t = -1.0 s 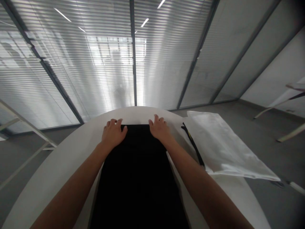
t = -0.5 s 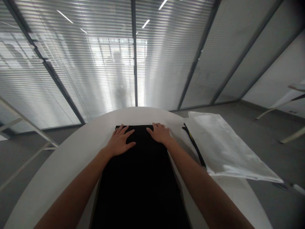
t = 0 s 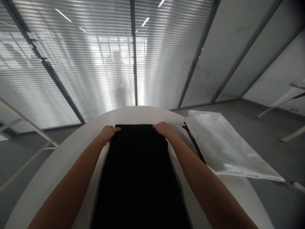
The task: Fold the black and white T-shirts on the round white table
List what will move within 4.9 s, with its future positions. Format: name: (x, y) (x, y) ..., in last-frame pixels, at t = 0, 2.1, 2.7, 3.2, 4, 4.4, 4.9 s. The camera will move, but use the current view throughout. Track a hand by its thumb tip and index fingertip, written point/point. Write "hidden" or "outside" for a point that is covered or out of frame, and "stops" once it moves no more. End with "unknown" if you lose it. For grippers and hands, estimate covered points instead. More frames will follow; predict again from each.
black T-shirt: (138, 175) (137, 178) (137, 180) (139, 179) (141, 180) (140, 179) (135, 147)
right hand: (153, 126)/(157, 127) (163, 135)/(164, 134) (155, 144)/(155, 135) (154, 131)/(154, 129) (139, 146)/(139, 133) (148, 144)/(149, 137) (151, 122)/(151, 117)

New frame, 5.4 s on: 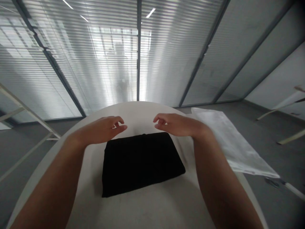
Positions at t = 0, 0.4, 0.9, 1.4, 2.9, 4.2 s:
black T-shirt: (142, 163) (140, 169) (140, 170) (145, 177) (226, 137) (236, 143)
left hand: (127, 130)/(126, 127) (134, 147)/(132, 137) (113, 159)/(111, 146) (108, 158)/(110, 153) (106, 164)/(109, 153) (128, 192)/(127, 169)
right hand: (156, 128)/(154, 125) (147, 145)/(147, 136) (164, 155)/(166, 144) (179, 156)/(172, 162) (269, 158)/(276, 148) (159, 188)/(158, 165)

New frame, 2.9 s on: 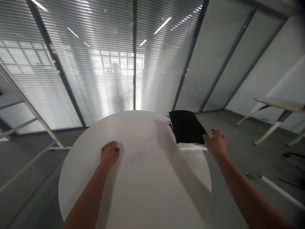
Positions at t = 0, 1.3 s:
left hand: (117, 148)/(118, 143) (132, 162)/(130, 150)
right hand: (203, 134)/(207, 130) (151, 160)/(150, 148)

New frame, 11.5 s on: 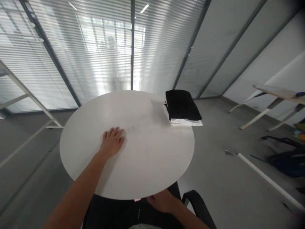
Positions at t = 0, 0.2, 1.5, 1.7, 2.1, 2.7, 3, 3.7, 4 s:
black T-shirt: (182, 105) (182, 105) (152, 98) (152, 104) (143, 97) (121, 102) (122, 120) (102, 136) hidden
left hand: (123, 137)/(123, 130) (123, 137)/(123, 130) (144, 97)/(137, 92) (115, 92)/(116, 92) (98, 95)/(97, 95) (97, 75)/(98, 79) (106, 110)/(103, 114) (80, 123)/(84, 120) unknown
right hand: (150, 202)/(149, 204) (168, 227)/(176, 228) (161, 55)/(164, 72) (154, 66)/(159, 80) (149, 78)/(153, 89) (126, 111)/(122, 102) (131, 136)/(132, 129) (118, 185)/(101, 162) (132, 145)/(128, 145)

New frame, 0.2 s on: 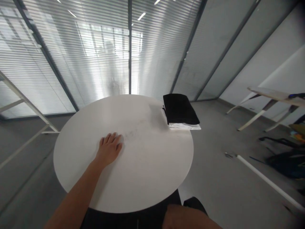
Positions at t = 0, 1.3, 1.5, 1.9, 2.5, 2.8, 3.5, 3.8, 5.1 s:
black T-shirt: (180, 109) (148, 105) (148, 112) (139, 105) (116, 111) (119, 126) (97, 145) hidden (91, 139)
left hand: (120, 144)/(120, 136) (140, 104)/(133, 98) (110, 99)/(112, 98) (94, 101)/(93, 101) (93, 81)/(94, 85) (103, 115)/(99, 120) (75, 130)/(80, 126) unknown
right hand: outside (156, 63)/(159, 79) (149, 73)/(155, 87) (144, 86)/(149, 96) (122, 119)/(118, 109) (128, 143)/(129, 135) (111, 204)/(95, 174) (129, 153)/(125, 152) unknown

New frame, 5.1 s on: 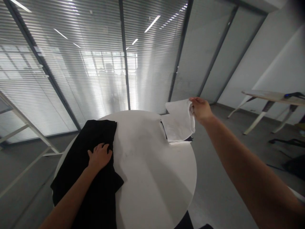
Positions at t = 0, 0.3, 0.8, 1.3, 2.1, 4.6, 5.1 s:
white T-shirt: hidden (160, 122) (143, 142) (140, 147) (138, 150) (77, 145) (91, 168)
left hand: (111, 149)/(110, 145) (148, 144)/(143, 127) (121, 125)/(124, 123) (129, 132)/(119, 124) (126, 144)/(119, 131) unknown

